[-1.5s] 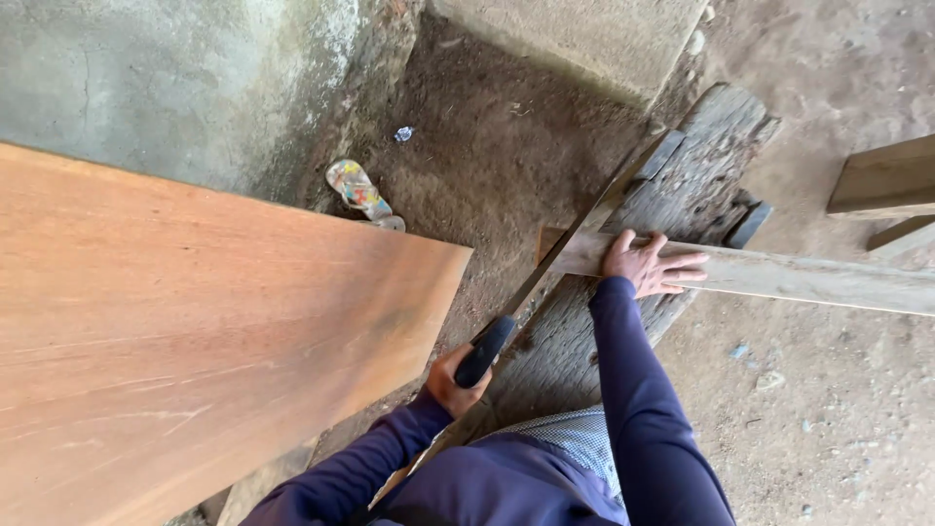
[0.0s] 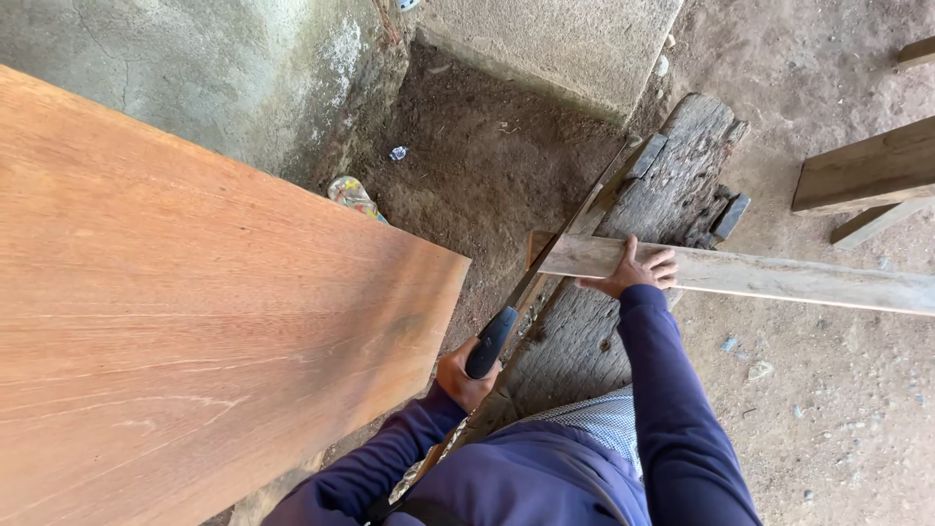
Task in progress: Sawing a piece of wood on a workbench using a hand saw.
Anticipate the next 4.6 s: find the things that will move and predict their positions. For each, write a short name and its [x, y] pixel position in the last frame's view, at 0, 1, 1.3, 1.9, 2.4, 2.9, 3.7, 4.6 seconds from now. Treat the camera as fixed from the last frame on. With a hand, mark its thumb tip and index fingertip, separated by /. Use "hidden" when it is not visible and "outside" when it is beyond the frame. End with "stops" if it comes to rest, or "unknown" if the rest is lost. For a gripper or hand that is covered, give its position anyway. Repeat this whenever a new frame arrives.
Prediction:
hand saw with black handle: [544, 259] [534, 265] [511, 288] [557, 234] [572, 224] [535, 262] [545, 244] [517, 286]
long pale wooden plank: [733, 273] [733, 278] [734, 278] [733, 279] [722, 279] [707, 274] [688, 278] [677, 269]
left hand: [496, 360]/[487, 353] [482, 363]/[476, 358] [460, 386]/[454, 382] [511, 314]/[503, 304] [537, 295]/[525, 289] [492, 344]/[483, 327] [501, 325]/[491, 312] [474, 398]/[472, 387]
right hand: [578, 280]/[632, 232] [589, 280]/[630, 233] [589, 279]/[630, 232] [590, 280]/[628, 239] [590, 281]/[629, 237] [593, 278]/[633, 234] [589, 283]/[631, 236] [565, 261]/[597, 245]

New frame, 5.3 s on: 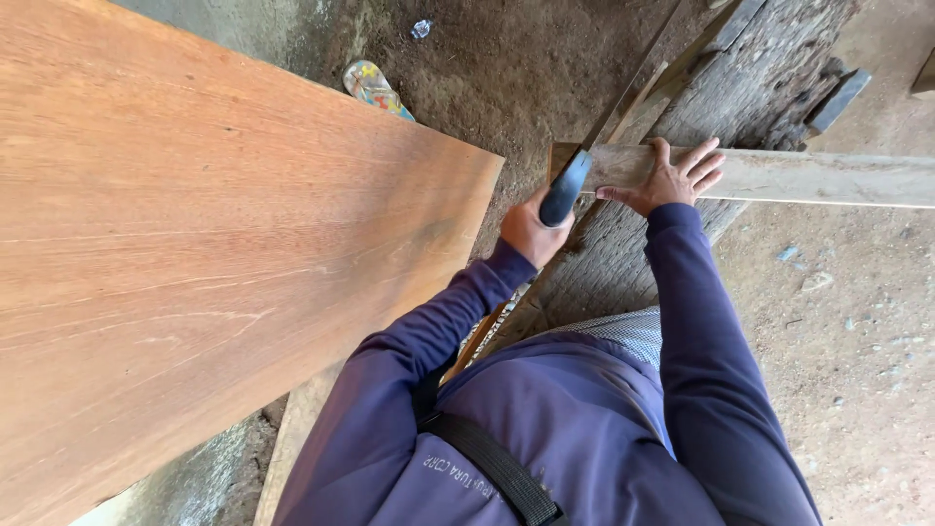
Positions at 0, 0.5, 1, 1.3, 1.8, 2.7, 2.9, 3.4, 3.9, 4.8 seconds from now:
hand saw with black handle: [605, 114] [572, 158] [540, 196] [602, 118] [585, 144] [540, 197] [550, 197] [566, 184] [578, 165] [529, 200]
long pale wooden plank: [745, 174] [732, 172] [739, 175] [742, 178] [726, 174] [714, 178] [703, 181] [719, 179] [726, 183] [783, 179]
left hand: [571, 211]/[562, 197] [547, 231]/[538, 228] [507, 279]/[494, 275] [583, 174]/[572, 170] [551, 218]/[544, 208] [485, 281]/[474, 285] [499, 301]/[492, 295] [508, 315]/[497, 308] [506, 295]/[498, 288] [476, 340]/[472, 326]
right hand: [599, 194]/[656, 139] [598, 194]/[652, 141] [598, 195]/[654, 141] [598, 195]/[653, 142] [596, 195]/[651, 143] [601, 195]/[660, 141] [600, 197]/[656, 143] [649, 136]/[653, 152] [651, 144]/[671, 123] [638, 136]/[673, 113]

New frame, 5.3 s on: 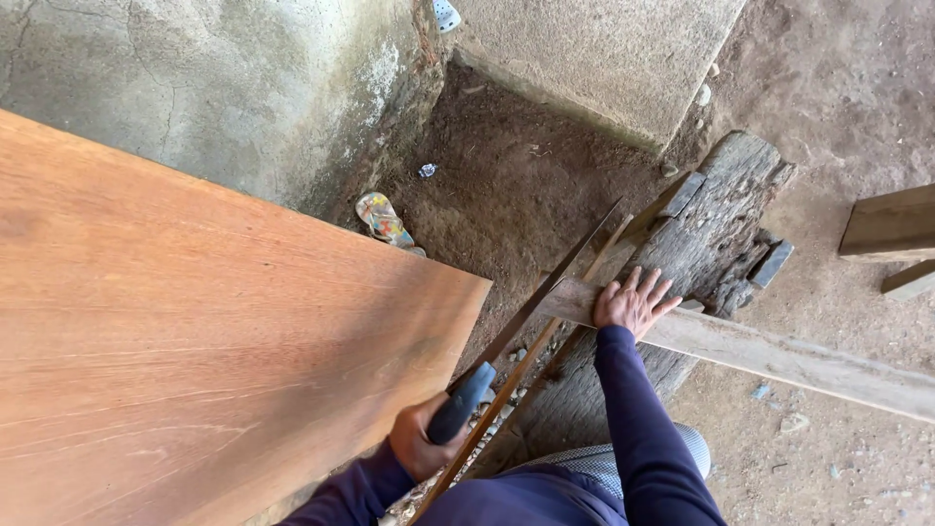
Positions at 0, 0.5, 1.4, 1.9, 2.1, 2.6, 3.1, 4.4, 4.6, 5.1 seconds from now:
hand saw with black handle: [523, 317] [513, 343] [526, 346] [531, 329] [523, 347] [550, 325] [555, 328] [560, 323] [571, 302] [542, 347]
long pale wooden plank: [736, 345] [736, 333] [738, 323] [729, 321] [712, 320] [707, 320] [707, 321] [712, 321] [703, 315] [699, 317]
left hand: [465, 431]/[461, 421] [454, 458]/[448, 453] [482, 460]/[477, 451] [480, 433]/[476, 425] [481, 445]/[470, 440] [505, 421]/[495, 415] [509, 425]/[501, 417] [509, 431]/[502, 421] [528, 401]/[517, 387] [497, 447]/[489, 431]
right hand: [616, 282]/[644, 266] [615, 289]/[643, 266] [620, 286]/[656, 257] [626, 279]/[663, 254] [632, 280]/[664, 255] [631, 281]/[662, 257] [633, 282]/[662, 259] [634, 284]/[667, 263] [632, 282]/[662, 257] [634, 282]/[669, 261]

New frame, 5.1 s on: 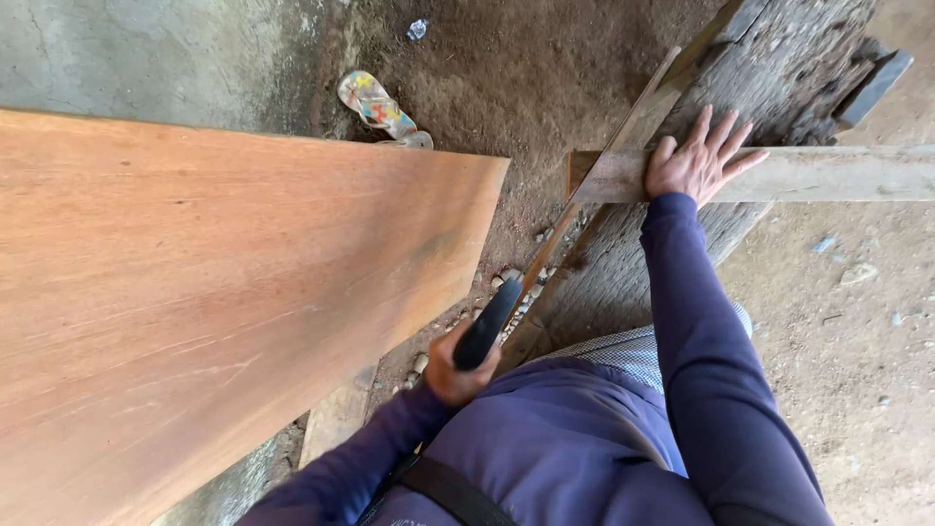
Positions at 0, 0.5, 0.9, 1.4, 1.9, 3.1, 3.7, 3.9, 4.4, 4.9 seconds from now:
hand saw with black handle: [548, 237] [613, 150] [590, 183] [555, 234] [575, 203] [588, 184] [598, 175] [558, 232] [596, 164] [596, 168]
long pale wooden plank: [751, 174] [755, 173] [756, 172] [744, 174] [751, 167] [750, 170] [740, 171] [732, 173] stops
left hand: [503, 348]/[493, 333] [572, 255]/[560, 246] [548, 284]/[538, 274] [504, 356]/[497, 352] [520, 342]/[518, 320] [534, 313]/[529, 302] [544, 304]/[542, 288] [485, 370]/[486, 366] [550, 268]/[547, 255] [546, 266]/[539, 269]

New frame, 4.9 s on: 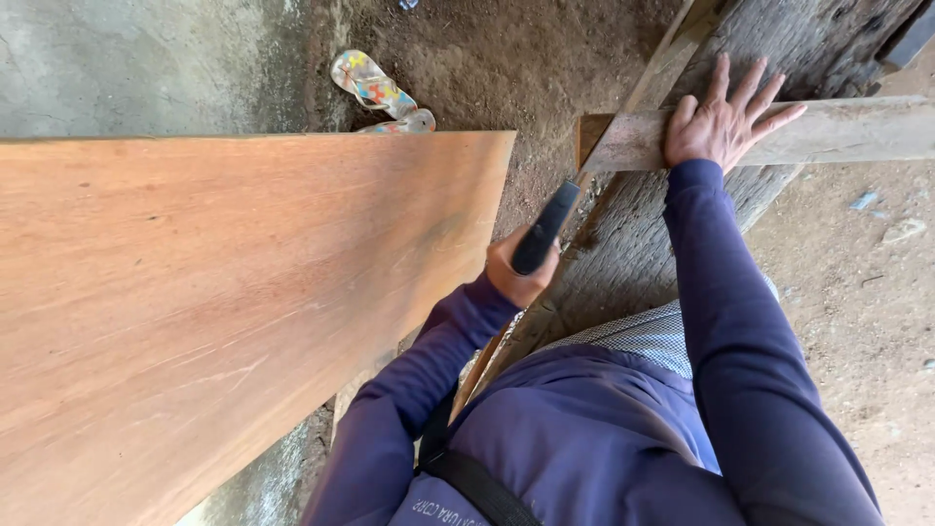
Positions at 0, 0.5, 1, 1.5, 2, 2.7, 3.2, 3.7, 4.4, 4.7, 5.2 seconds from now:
hand saw with black handle: [602, 137] [587, 182] [586, 187] [577, 201] [574, 192] [550, 206] [518, 215] [515, 220] [531, 195] [570, 137] [579, 105]
long pale wooden plank: [757, 133] [768, 129] [780, 131] [865, 128] [908, 151] [902, 127] [871, 131] [854, 138] [860, 136] [857, 138] [831, 136]
left hand: [552, 247]/[545, 250] [538, 314]/[528, 316] [527, 312]/[520, 313] [529, 320]/[519, 318] [533, 323]/[519, 315] [509, 310]/[499, 304] [482, 328]/[472, 329] [490, 335]/[477, 325] [502, 296]/[490, 290] [542, 236]/[531, 233] [532, 240]/[522, 239]
right hand: [687, 100]/[725, 51] [687, 99]/[726, 48] [692, 106]/[733, 66] [626, 202]/[681, 134] [633, 182]/[673, 107] [628, 185]/[656, 103] [590, 202]/[620, 121] [609, 198]/[656, 102] [604, 184]/[654, 114] [607, 166]/[655, 117] [640, 117]/[690, 102]

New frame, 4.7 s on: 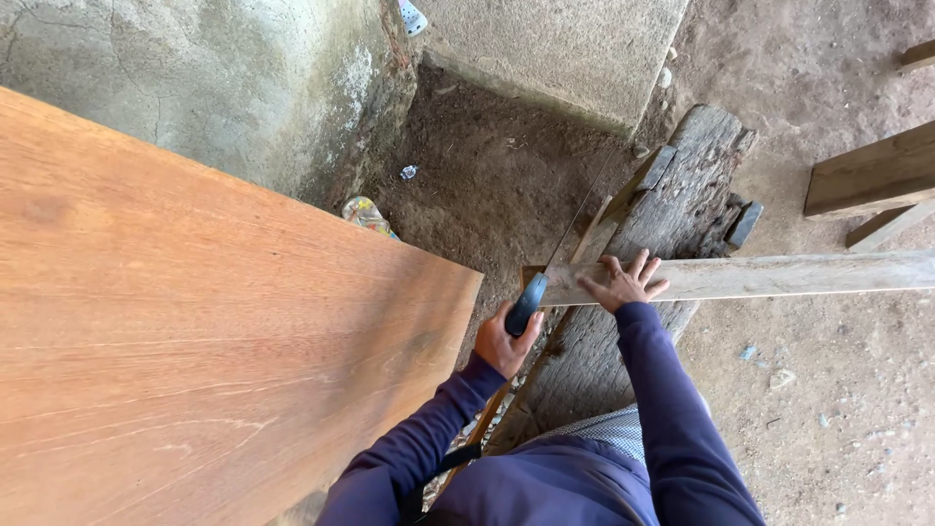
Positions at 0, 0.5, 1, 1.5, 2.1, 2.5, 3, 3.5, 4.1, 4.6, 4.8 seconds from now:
hand saw with black handle: [557, 251] [558, 236] [516, 311] [548, 253] [527, 313] [522, 325] [558, 243] [531, 312] [534, 310] [523, 295] [517, 304]
long pale wooden plank: [729, 278] [714, 276] [697, 273] [678, 273] [666, 277] stops
left hand: [537, 319]/[525, 322] [525, 328]/[514, 330] [479, 412]/[468, 414] [532, 327]/[521, 329] [494, 420]/[479, 421] [492, 433]/[476, 430] [553, 310]/[537, 314] [515, 400]/[500, 398] [502, 417]/[490, 417] [494, 385]/[478, 389] [481, 399]/[467, 403]
right hand: [571, 288]/[600, 260] [592, 257]/[623, 251] [592, 258]/[628, 239] [591, 261]/[630, 242] stops

